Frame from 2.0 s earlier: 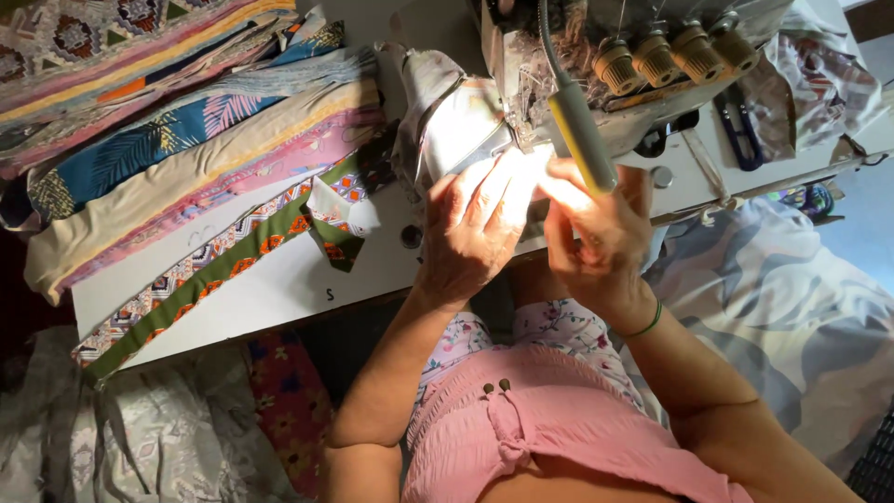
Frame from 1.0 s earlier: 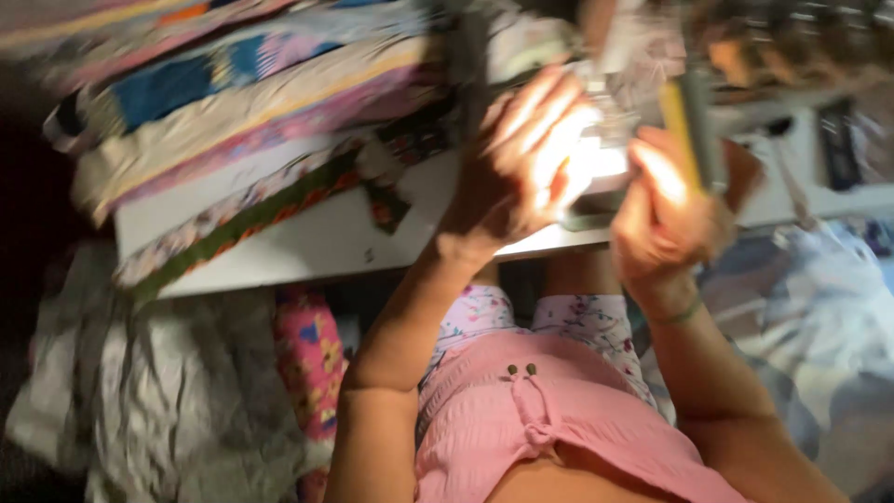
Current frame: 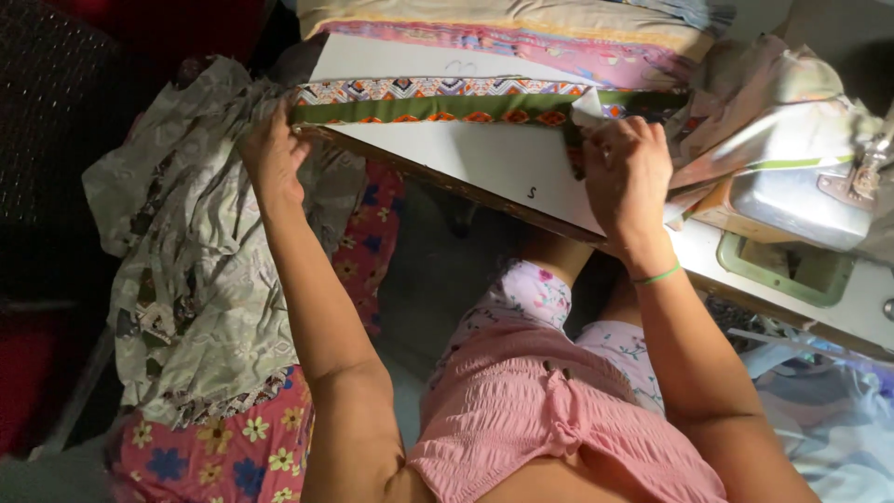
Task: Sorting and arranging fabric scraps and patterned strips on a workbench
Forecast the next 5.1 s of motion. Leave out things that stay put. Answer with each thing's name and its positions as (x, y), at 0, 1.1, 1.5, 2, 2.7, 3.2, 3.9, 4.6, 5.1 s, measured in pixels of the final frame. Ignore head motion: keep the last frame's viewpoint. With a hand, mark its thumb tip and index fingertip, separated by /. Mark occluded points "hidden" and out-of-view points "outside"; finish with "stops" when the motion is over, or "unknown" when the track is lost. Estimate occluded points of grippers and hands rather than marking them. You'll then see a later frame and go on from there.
green strip with orange motifs and white zigzag border: (447, 102) (562, 110) (575, 111) (529, 93) (617, 113) (648, 121) (685, 281) (720, 267) (723, 262)
green and grey strip with orange dots: hidden hidden hidden (356, 94) (502, 105) stops
left hand: (284, 94)/(291, 107) (411, 115)/(403, 101) (421, 118)/(407, 99) (279, 90)/(271, 61) (647, 57)/(641, 56) unknown
right hand: (589, 144)/(603, 143) (435, 109)/(430, 111) (438, 115)/(436, 116) (618, 60)/(617, 68) (692, 97)/(714, 4) (741, 254)/(731, 214) (723, 285)/(718, 280) (815, 286)/(822, 273) (821, 260)/(839, 255)

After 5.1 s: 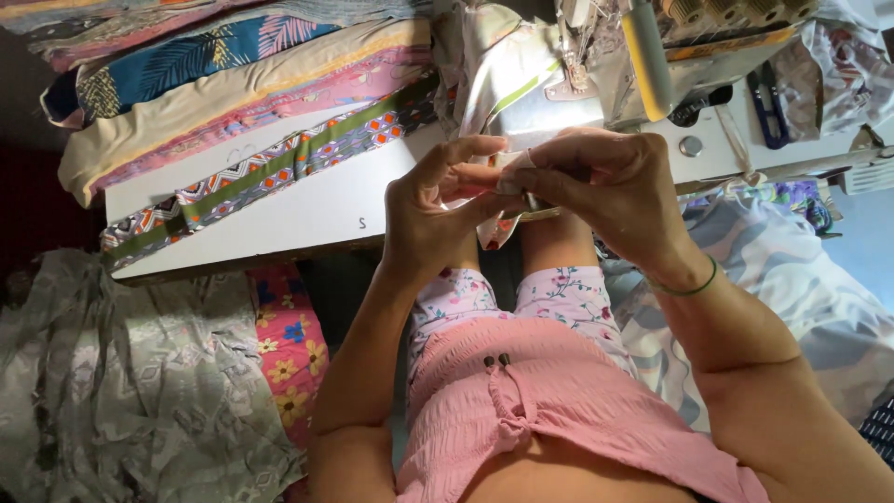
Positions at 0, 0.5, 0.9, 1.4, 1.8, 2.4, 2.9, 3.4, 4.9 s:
green strip with orange motifs and white zigzag border: (503, 203) (515, 209) (523, 215) (520, 214) (527, 203) (550, 211) (561, 217) (570, 207) (578, 92)
left hand: (516, 201)/(500, 142) (496, 191)/(480, 179) (526, 206)/(510, 200) (526, 207)/(508, 199) (513, 201)/(495, 192) (556, 218)/(562, 192) (571, 215)/(570, 207) (564, 198)/(562, 183) (566, 69)/(559, 55)
right hand: (509, 181)/(517, 171) (548, 202)/(536, 167) (545, 207)/(541, 176) (559, 217)/(550, 198) (569, 205)/(572, 191) (560, 185)/(558, 178) (567, 178)/(564, 183) (577, 169)/(564, 181) (610, 79)/(626, 82)

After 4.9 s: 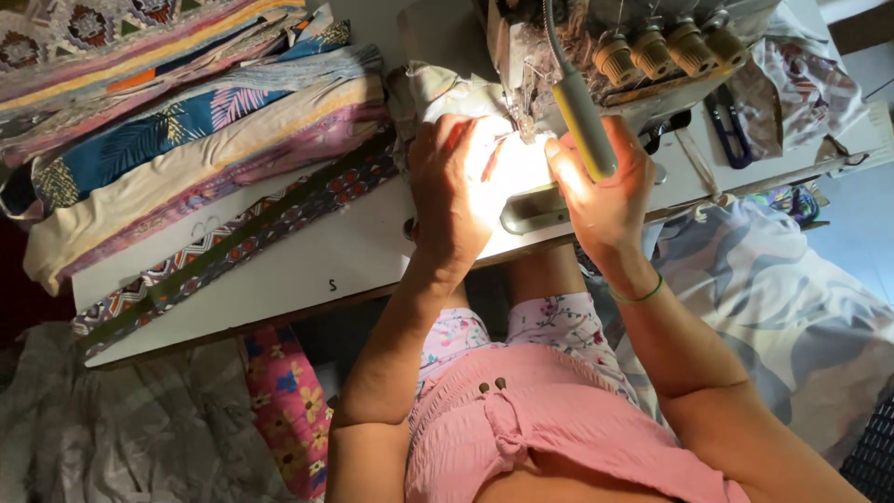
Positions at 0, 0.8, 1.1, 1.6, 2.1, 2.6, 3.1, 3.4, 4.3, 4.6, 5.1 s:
pale bundle of sewn fabric strips: (447, 95) (439, 93) (435, 73) (442, 118) stops
green and grey strip with orange dots: (240, 238) (240, 238) (240, 238) (240, 238) (265, 220) (293, 221) (233, 240) (264, 229) (275, 184) (304, 202) (296, 198)
green strip with row of orange diamonds: hidden hidden hidden hidden hidden hidden hidden hidden (103, 305) (156, 294) (245, 238)
grey and green strip with triangles: hidden hidden hidden hidden hidden hidden (22, 390) (4, 429) (4, 429) hidden hidden
left hand: (504, 141)/(494, 129) (506, 128)/(494, 116) (485, 122)/(489, 99) (235, 200)/(204, 189) (21, 382)/(49, 378) (22, 414)/(76, 381) outside (155, 337)/(134, 328) outside (20, 365)/(0, 355) (191, 241)/(183, 258)
right hand: (551, 143)/(566, 147) (557, 134)/(570, 137) (563, 117)/(574, 123) (534, 263)/(544, 267) (301, 390)/(300, 386) (65, 409)/(65, 410) (163, 274)/(180, 272) (155, 316)/(168, 315) (269, 195)/(262, 199) (341, 183)/(321, 166) (272, 251)/(191, 203)

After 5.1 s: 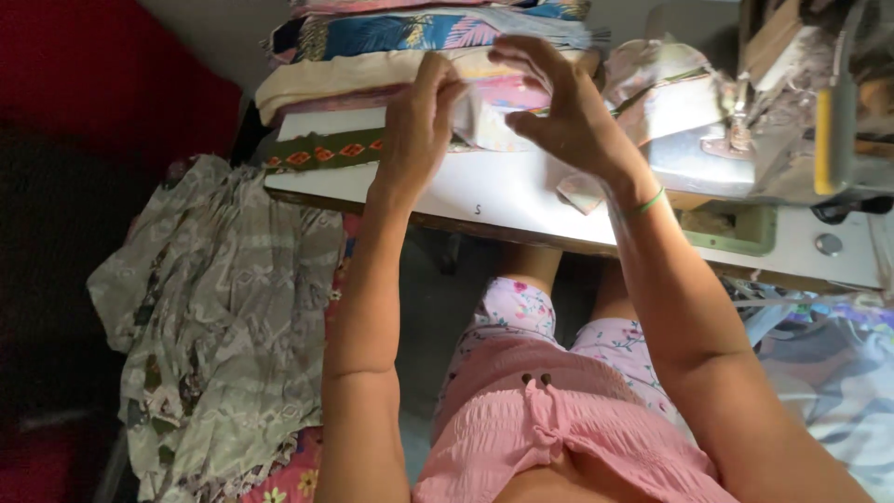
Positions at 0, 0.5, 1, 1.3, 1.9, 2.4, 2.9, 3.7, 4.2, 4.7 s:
green and grey strip with orange dots: (489, 119) (499, 57) (575, 203) (584, 211) (616, 221) (612, 241) (614, 244) (636, 256) (641, 260) (664, 257)
left hand: (461, 85)/(451, 93) outside (591, 176)/(601, 140) (615, 193)/(613, 170) (635, 210)/(621, 195) (645, 226)/(639, 216) (636, 214)/(626, 202) (685, 233)/(685, 213) (707, 229)/(708, 213) (693, 250)/(696, 229)
right hand: (515, 118)/(495, 47) (564, 145)/(547, 101) (596, 149)/(575, 197) (664, 208)/(658, 197) (694, 209)/(682, 179) (677, 208)/(683, 201) (665, 245)/(673, 215) (704, 212)/(698, 214) (733, 203)/(716, 227) (725, 232)/(729, 225)

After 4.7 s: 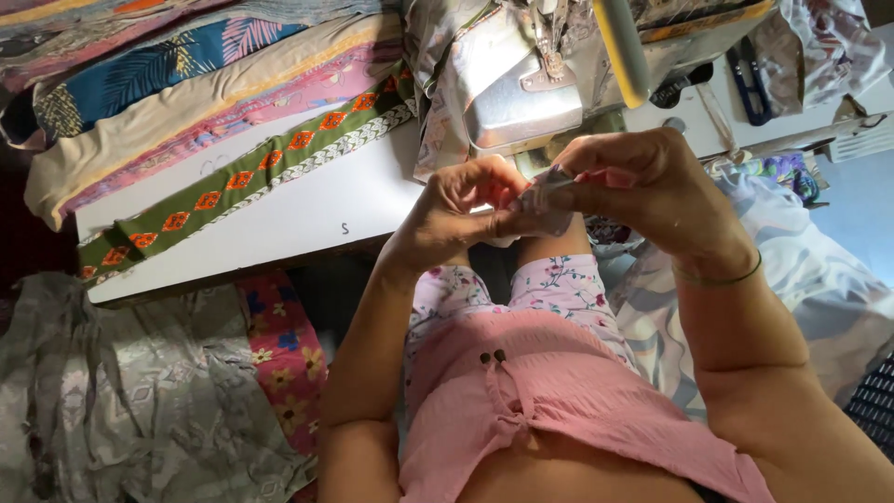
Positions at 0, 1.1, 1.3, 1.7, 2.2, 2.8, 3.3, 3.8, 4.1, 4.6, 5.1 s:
pale bundle of sewn fabric strips: (461, 63) (461, 63) (461, 63) (461, 63) (465, 29) (469, 26) (487, 41) (463, 57) stops
green and grey strip with orange dots: (538, 205) (557, 102) (557, 85) (559, 86) (560, 73) (549, 74) hidden hidden hidden hidden hidden
green strip with row of orange diamonds: (254, 173) (254, 173) (254, 173) (254, 173) (254, 173) (254, 173) (254, 173) (254, 173) (242, 178) (288, 159) (294, 143)
left hand: (534, 224)/(530, 199) (527, 99)/(526, 79) (531, 64)/(537, 47) (539, 104)/(544, 89) (548, 65)/(567, 47) (515, 61)/(545, 42) (467, 37)/outside outside/(70, 299) (24, 302)/(35, 301) (95, 282)/(110, 259) outside
right hand: (552, 199)/(553, 192) (588, 93)/(600, 88) (584, 81)/(600, 77) (585, 79)/(600, 67) (588, 64)/(593, 53) (589, 55)/(595, 60) (593, 93)/(594, 109) (416, 265)/(416, 279) (315, 314)/(312, 313) (104, 288)/(108, 287) (273, 109)/(277, 109)

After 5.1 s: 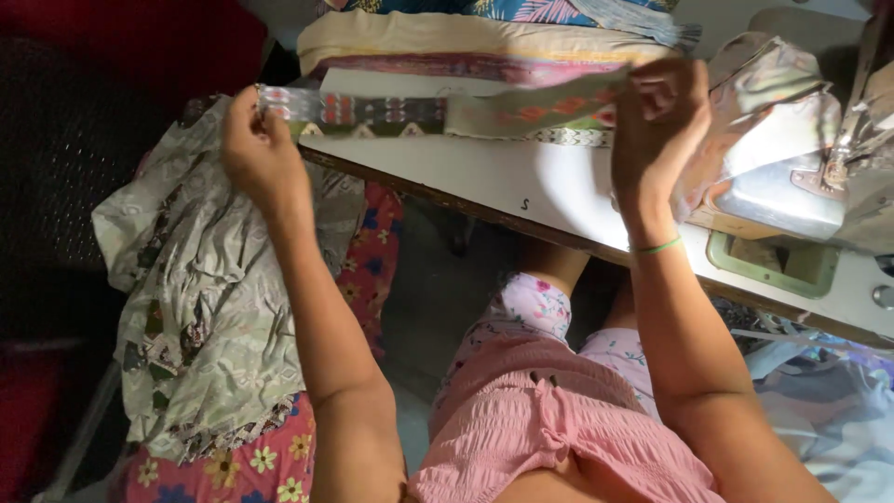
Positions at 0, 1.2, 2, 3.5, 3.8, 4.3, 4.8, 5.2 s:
green strip with row of orange diamonds: (538, 112) (610, 94) (674, 233) (711, 265) (712, 268) (724, 269) (736, 278) (767, 220)
grey and green strip with triangles: (356, 115) (507, 121) stops
left hand: (279, 110)/(268, 86) outside (724, 238)/(727, 217) (828, 264)/(834, 253) (827, 268)/(827, 253) (792, 271)/(789, 248) (812, 268)/(805, 248) (818, 192)/(863, 169)
right hand: (617, 76)/(632, 78) (718, 235)/(715, 200) (787, 271)/(785, 267) (845, 252)/(816, 258) (840, 251)/(819, 258) (825, 283)/(843, 276) (850, 286)/(859, 268) (885, 227)/outside

